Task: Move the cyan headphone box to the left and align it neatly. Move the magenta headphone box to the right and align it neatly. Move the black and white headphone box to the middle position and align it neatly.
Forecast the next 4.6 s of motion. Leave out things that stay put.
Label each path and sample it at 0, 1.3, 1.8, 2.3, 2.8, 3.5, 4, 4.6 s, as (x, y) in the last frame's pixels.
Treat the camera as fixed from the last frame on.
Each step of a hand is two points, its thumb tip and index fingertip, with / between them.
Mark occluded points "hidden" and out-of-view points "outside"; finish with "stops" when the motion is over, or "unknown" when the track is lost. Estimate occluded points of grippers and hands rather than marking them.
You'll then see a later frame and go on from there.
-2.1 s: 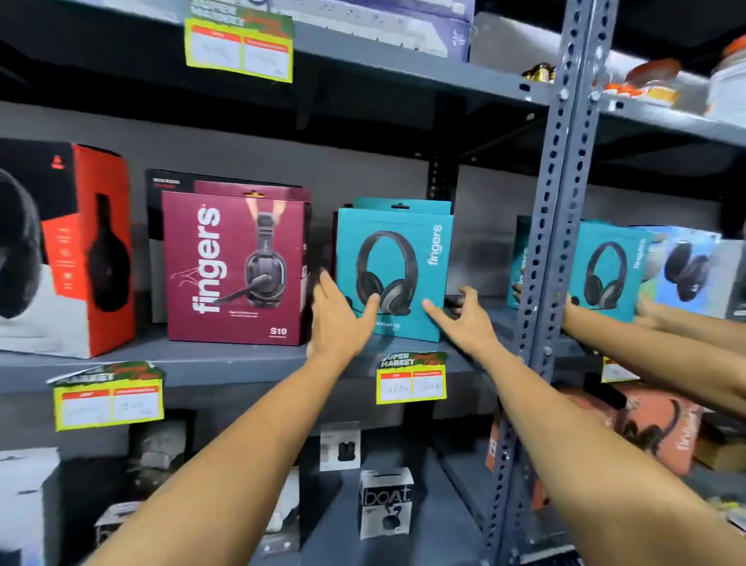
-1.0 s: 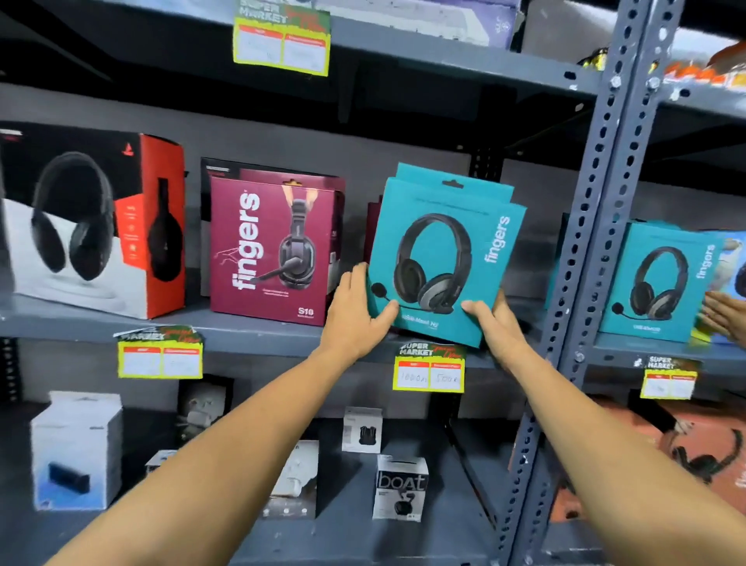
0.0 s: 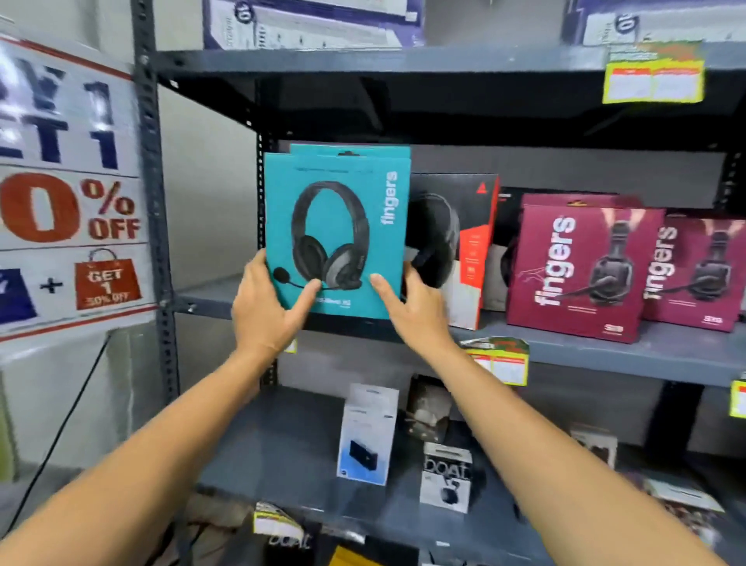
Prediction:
cyan Fingers headphone box: (337, 232) (285, 245) stops
magenta Fingers headphone box: (582, 270) (582, 270) (580, 263) (583, 268) outside (744, 280) outside outside
left hand: (314, 280)/(272, 252) (549, 304)/(523, 283) (579, 289)/(524, 266) (589, 303)/(532, 264) outside/(680, 264) (712, 315)/(687, 307) (503, 313)/(494, 317) (422, 280)/(386, 239)
right hand: (374, 276)/(388, 268) (623, 294)/(645, 293) (609, 298)/(621, 273) (622, 309)/(631, 275) outside outside (610, 369)/(646, 377) (484, 291)/(495, 266)

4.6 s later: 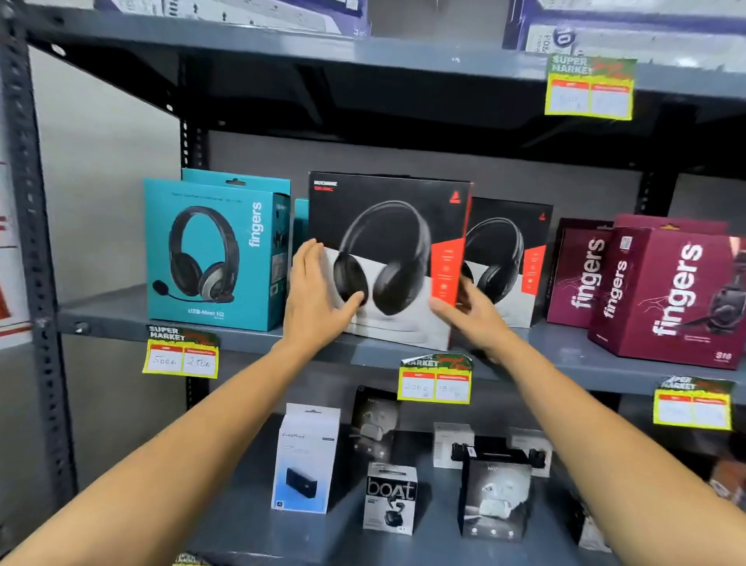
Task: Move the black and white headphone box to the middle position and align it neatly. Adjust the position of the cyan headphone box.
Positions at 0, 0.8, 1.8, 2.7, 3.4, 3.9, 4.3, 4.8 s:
cyan Fingers headphone box: (217, 251) (217, 251) (217, 251) (217, 251) (238, 255) (348, 262) (349, 261) (343, 259)
black and white Rockerz headphone box: (388, 259) (409, 259) (528, 270) stops
left hand: (362, 292)/(323, 247) (367, 291)/(337, 269) (492, 313)/(452, 283) (358, 339)/(358, 336) (219, 284)/(173, 266) (321, 295)/(284, 272) (323, 297)/(315, 278) (318, 295)/(312, 279)
right hand: (427, 304)/(438, 277) (462, 290)/(456, 282) (582, 303)/(580, 282) (463, 330)/(511, 354) (234, 278)/(286, 260) (351, 279)/(371, 269) (344, 279)/(362, 275) (340, 282)/(361, 280)

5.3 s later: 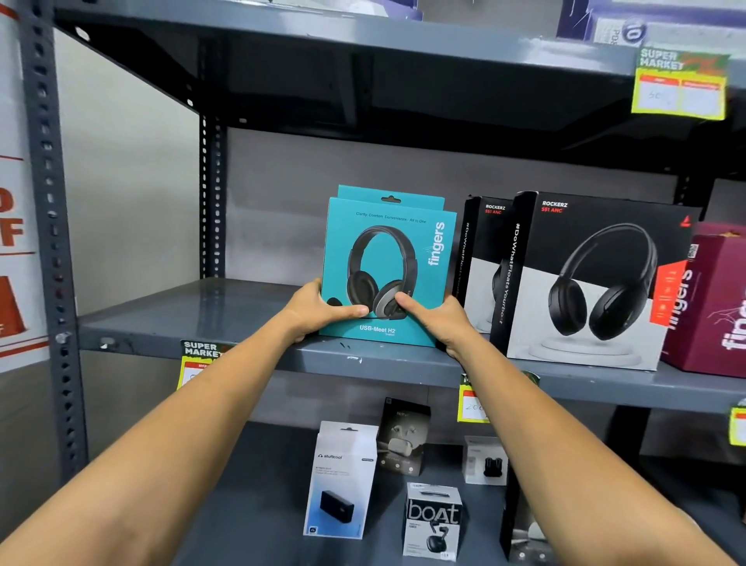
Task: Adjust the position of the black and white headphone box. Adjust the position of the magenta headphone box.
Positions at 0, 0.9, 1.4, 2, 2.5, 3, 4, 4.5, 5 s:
cyan Fingers headphone box: (387, 267) (363, 266) stops
magenta Fingers headphone box: (711, 300) (711, 300) (711, 300) (711, 300) (711, 300) (711, 300) (667, 297) (659, 293) (673, 297)
black and white Rockerz headphone box: (597, 280) (597, 280) (572, 276) (559, 274) stops
left hand: (368, 308)/(351, 290) (542, 325)/(484, 304) (547, 327)/(478, 302) (542, 328)/(486, 300) (523, 330)/(483, 302) (526, 325)/(475, 312) (722, 332)/(657, 315) (731, 339)/(653, 313) (731, 347)/(673, 324)
right hand: (396, 292)/(410, 290) (627, 327)/(663, 345) (600, 319)/(610, 306) (595, 321)/(587, 305) (585, 329)/(593, 313) (622, 353)/(630, 348) outside/(732, 312) outside/(707, 316) outside/(728, 332)

